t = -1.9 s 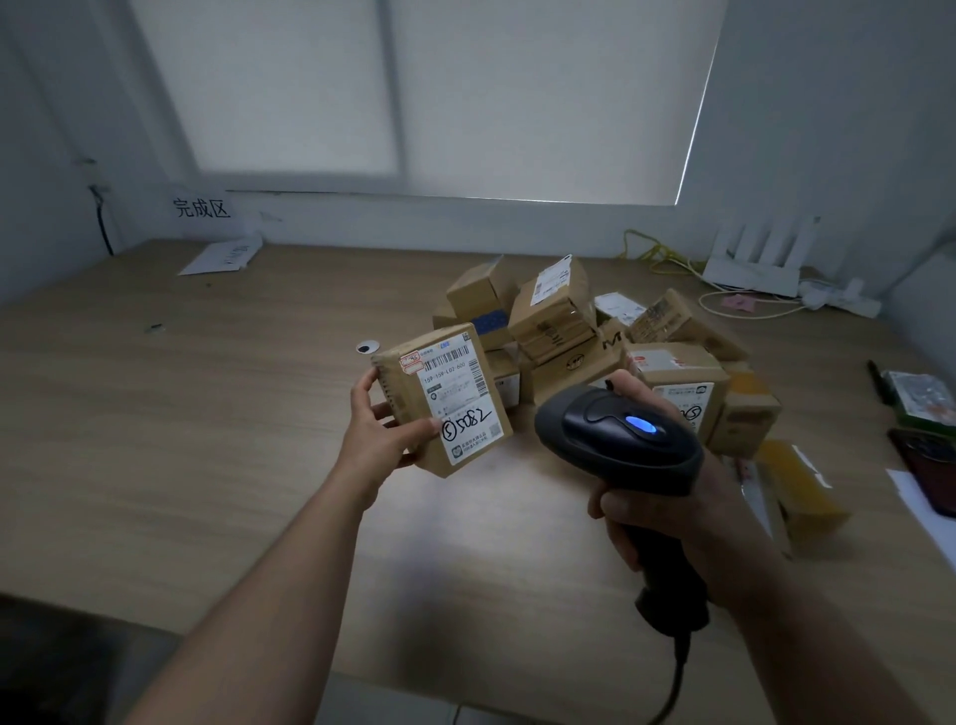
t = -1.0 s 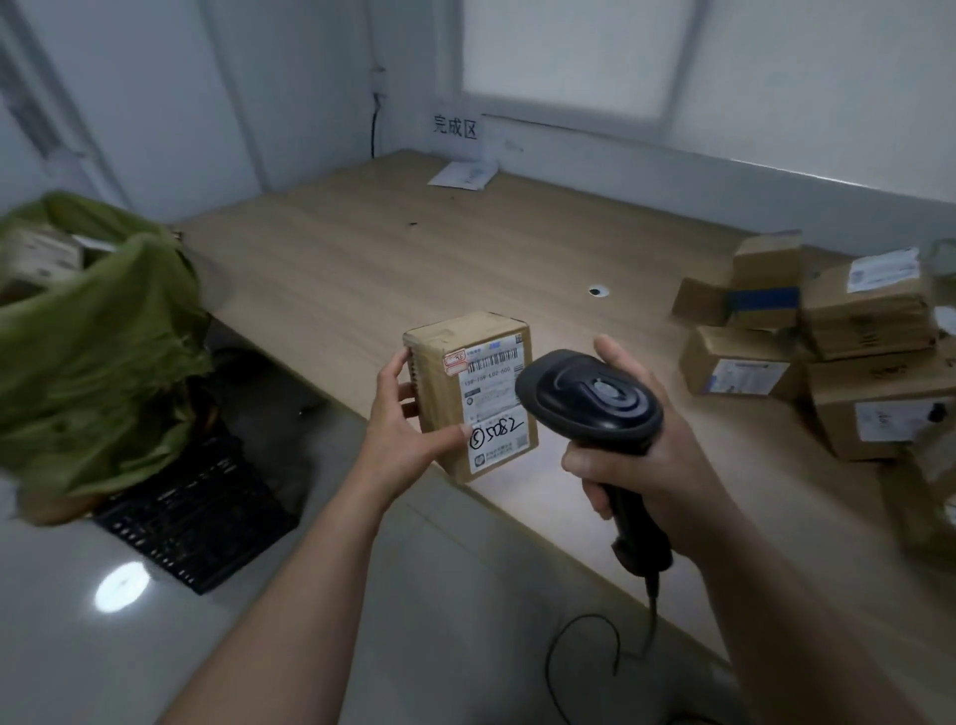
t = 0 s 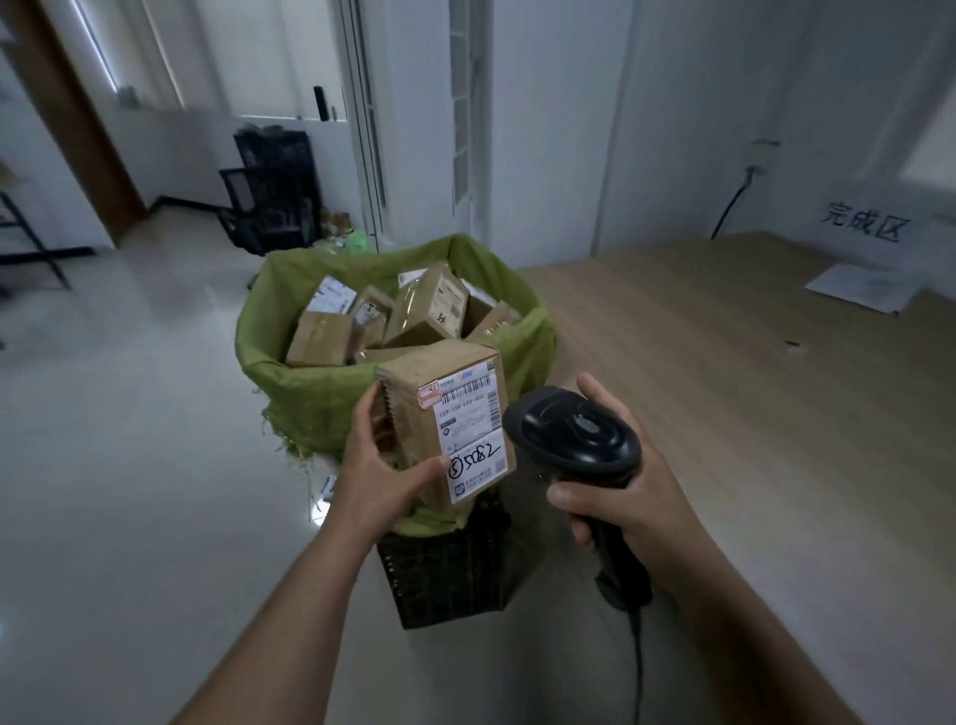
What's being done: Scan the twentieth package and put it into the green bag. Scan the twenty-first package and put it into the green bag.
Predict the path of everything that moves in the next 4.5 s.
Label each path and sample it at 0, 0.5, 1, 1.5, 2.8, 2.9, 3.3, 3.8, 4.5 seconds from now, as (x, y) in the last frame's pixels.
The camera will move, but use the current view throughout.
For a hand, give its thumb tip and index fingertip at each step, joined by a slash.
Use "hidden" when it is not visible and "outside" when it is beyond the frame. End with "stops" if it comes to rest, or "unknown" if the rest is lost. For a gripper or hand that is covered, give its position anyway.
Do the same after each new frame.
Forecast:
black handheld barcode scanner: (583, 451) (498, 321) (395, 267) (429, 265) (529, 302) (573, 326) (948, 584) hidden hidden
cardboard box marked 5082: (447, 422) (356, 288) (335, 302) (354, 306) (350, 256) (350, 256) hidden hidden hidden
left hand: (456, 457)/(377, 375) (367, 331)/(298, 281) (348, 329)/(316, 278) (374, 319)/(351, 277) (461, 287)/(445, 247) (502, 318)/(484, 275) (722, 477)/(701, 398) outside outside
right hand: (548, 507)/(573, 381) (475, 354)/(492, 277) (367, 291)/(399, 236) (408, 294)/(435, 229) (494, 337)/(551, 248) (526, 363)/(600, 271) (830, 607)/outside unknown

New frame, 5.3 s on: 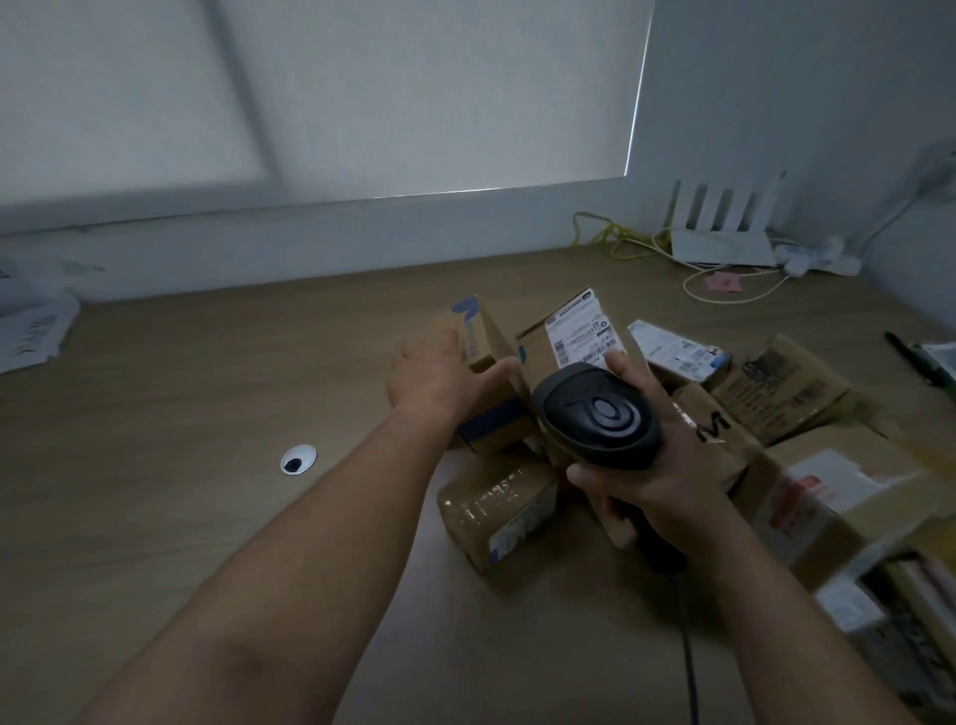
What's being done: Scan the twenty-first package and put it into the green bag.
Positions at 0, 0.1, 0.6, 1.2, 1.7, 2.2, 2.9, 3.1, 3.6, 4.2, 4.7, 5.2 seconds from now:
black handheld barcode scanner: (603, 431) (605, 432) (572, 449) (220, 723) outside outside outside outside outside outside outside hidden
cardboard box with blue tape: (481, 374) (484, 374) (421, 454) outside (184, 721) outside (75, 692) outside outside outside outside hidden
left hand: (519, 360)/(455, 343) (517, 351)/(456, 347) (383, 401)/(362, 379) outside outside/(162, 708) outside/(103, 674) outside outside outside outside outside unknown
right hand: (571, 484)/(601, 359) (575, 484)/(601, 367) (532, 519)/(561, 368) outside/(216, 597) outside/(156, 683) outside/(222, 663) outside/(234, 692) outside/(192, 703) outside outside outside unknown

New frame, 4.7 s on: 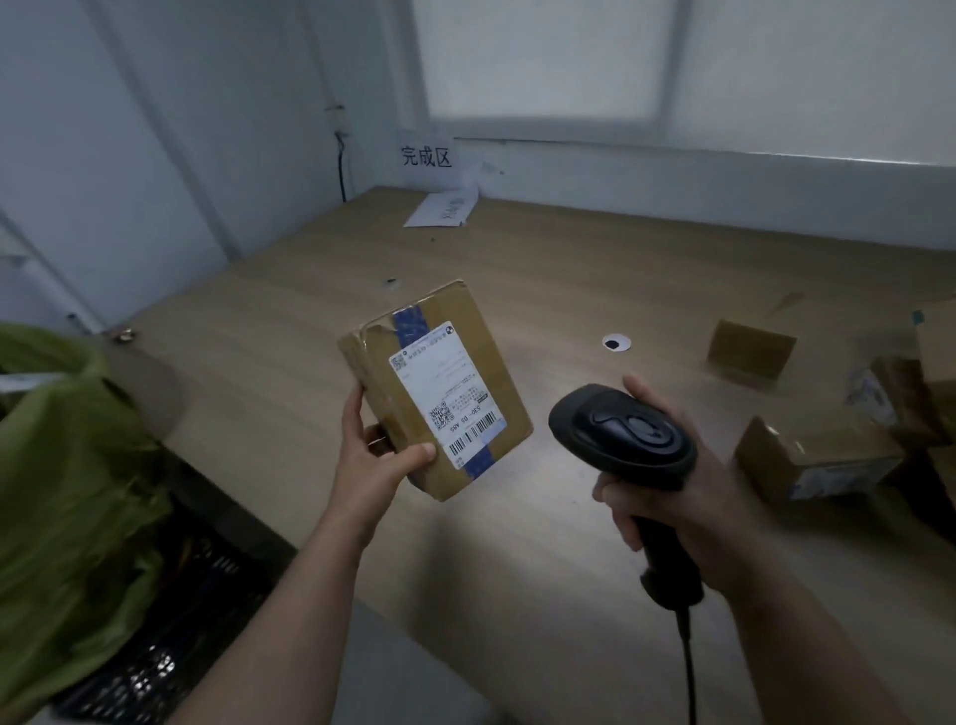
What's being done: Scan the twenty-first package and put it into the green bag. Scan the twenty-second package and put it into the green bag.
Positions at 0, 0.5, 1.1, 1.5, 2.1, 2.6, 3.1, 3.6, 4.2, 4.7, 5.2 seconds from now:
black handheld barcode scanner: (633, 451) (350, 447) (48, 420) outside outside outside outside outside (69, 464) (496, 560) (852, 576)
cardboard box with blue tape: (436, 390) (110, 445) outside outside outside outside outside outside hidden hidden hidden
left hand: (438, 449)/(367, 377) (206, 499)/(134, 411) outside outside outside outside outside outside (101, 469)/(80, 415) (415, 490)/(396, 411) (639, 463)/(617, 383)
right hand: (604, 510)/(610, 381) (316, 506)/(341, 379) (24, 473)/(42, 358) outside outside outside outside outside (37, 521)/(80, 384) (451, 609)/(499, 463) (753, 613)/(895, 454)

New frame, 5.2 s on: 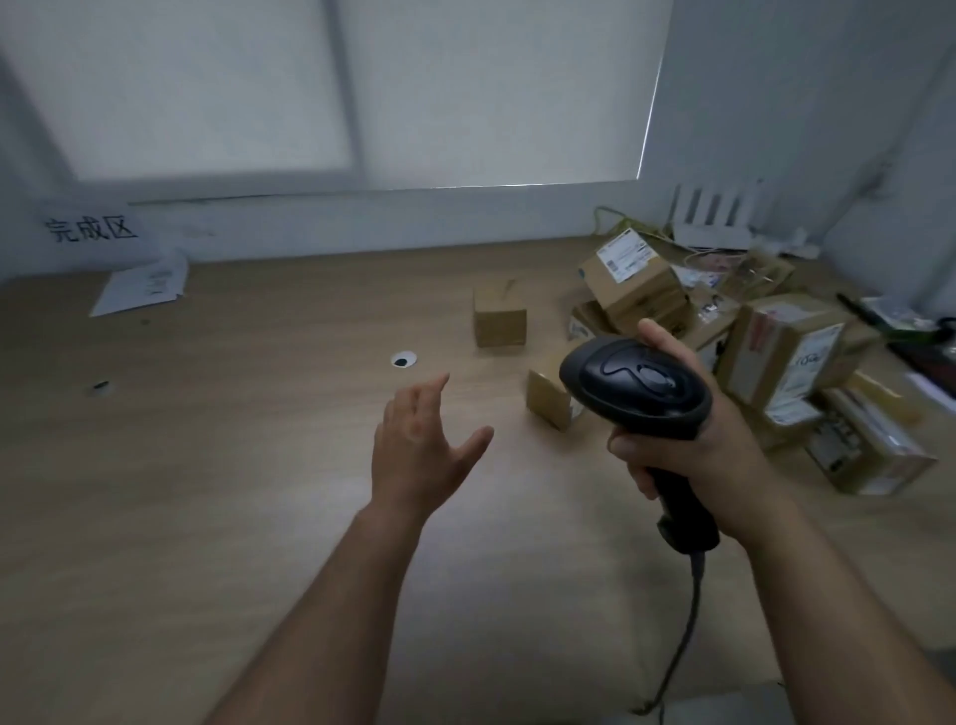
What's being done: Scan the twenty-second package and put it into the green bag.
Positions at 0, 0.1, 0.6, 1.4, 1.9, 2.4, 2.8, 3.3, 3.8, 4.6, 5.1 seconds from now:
black handheld barcode scanner: (645, 404) (645, 369) (598, 241) (568, 269) (571, 278) (548, 331) (572, 388) (599, 432) (621, 437) (647, 452) (498, 516)
small cardboard box with white label: (499, 314) (499, 314) (499, 314) (498, 306) (496, 321) (459, 419) (447, 478) (361, 439) (330, 423) (315, 448) (170, 525)
left hand: (485, 426)/(440, 372) (496, 393)/(454, 342) (502, 302)/(470, 269) (521, 311)/(488, 309) (522, 322)/(481, 315) (481, 431)/(439, 407) (478, 502)/(403, 475) (420, 497)/(311, 450) (400, 487)/(271, 429) (387, 517)/(256, 450) (245, 598)/(82, 544)
right hand: (613, 461)/(631, 324) (616, 419)/(636, 297) (573, 263)/(597, 205) (550, 289)/(566, 243) (552, 299)/(568, 253) (531, 362)/(537, 297) (554, 425)/(554, 344) (602, 488)/(561, 381) (632, 504)/(565, 383) (678, 527)/(578, 383) (509, 596)/(440, 449)

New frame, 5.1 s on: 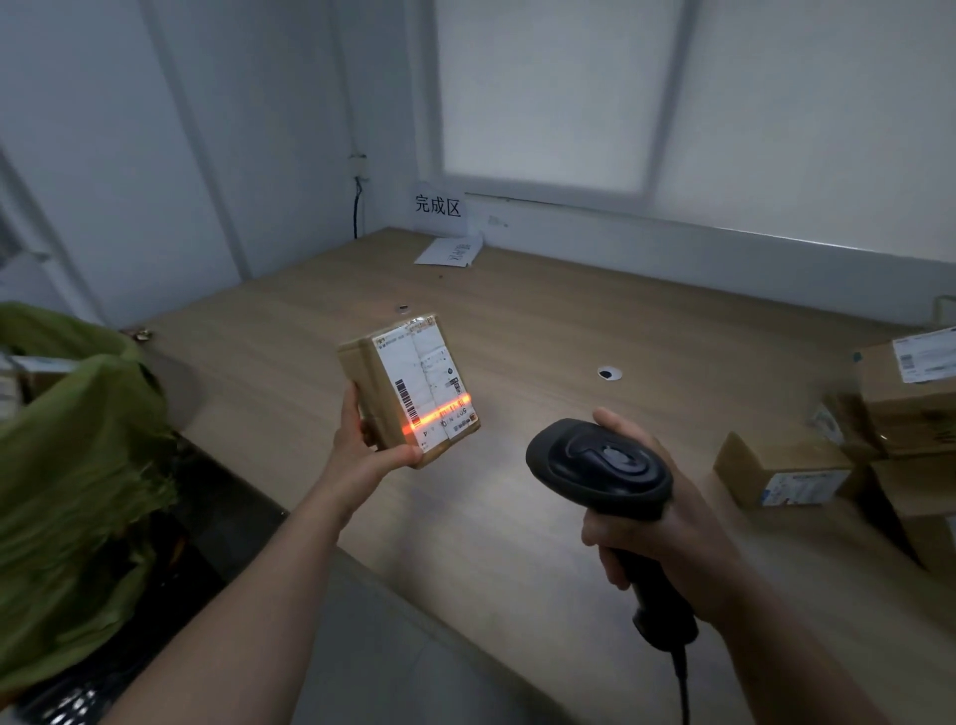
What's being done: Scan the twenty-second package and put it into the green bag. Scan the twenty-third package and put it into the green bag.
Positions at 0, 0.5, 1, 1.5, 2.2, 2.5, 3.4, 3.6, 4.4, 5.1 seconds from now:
black handheld barcode scanner: (609, 484) (260, 458) outside outside (116, 469) (349, 496) outside outside outside outside
small cardboard box with white label: (409, 390) (169, 412) outside outside outside stops
small cardboard box with blue-and-white label: (783, 469) (783, 469) (783, 469) (783, 469) (783, 469) (783, 469) (783, 469) (783, 469) (786, 465) (751, 370)
left hand: (427, 452)/(373, 372) (146, 477)/(94, 405) outside outside (65, 547)/(13, 507) (267, 520)/(220, 464) (819, 546)/(781, 462) (843, 514)/(820, 439) (785, 474)/(802, 432) (750, 408)/(709, 336)
right hand: (588, 542)/(588, 415) (216, 521)/(262, 398) outside outside (82, 532)/(122, 395) (310, 562)/(354, 413) outside outside (933, 496)/outside (952, 484)/outside

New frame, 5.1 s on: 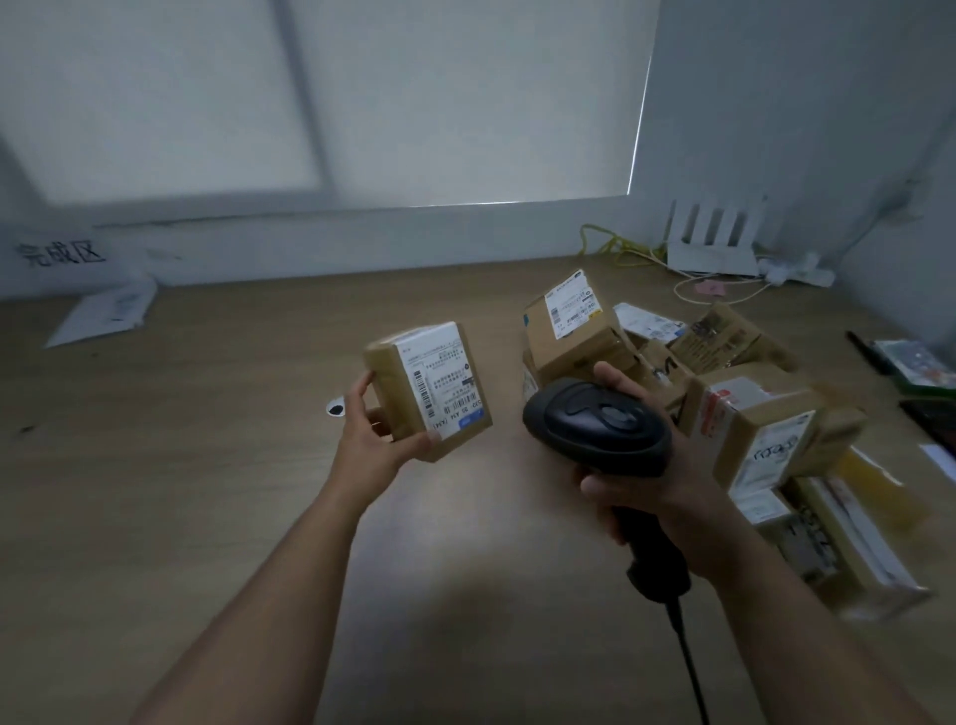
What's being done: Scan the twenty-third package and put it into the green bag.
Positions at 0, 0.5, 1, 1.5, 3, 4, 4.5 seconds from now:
black handheld barcode scanner: (608, 442) (669, 490) (689, 582) (554, 657) hidden hidden hidden
small cardboard box with blue-and-white label: (429, 390) (411, 364) (373, 418) (258, 496) hidden hidden hidden
left hand: (435, 439)/(375, 371) (426, 427)/(345, 349) (400, 497)/(293, 414) (278, 594)/(139, 520) unknown
right hand: (573, 502)/(589, 373) (644, 570)/(629, 401) (673, 679)/(648, 473) outside/(503, 534) unknown

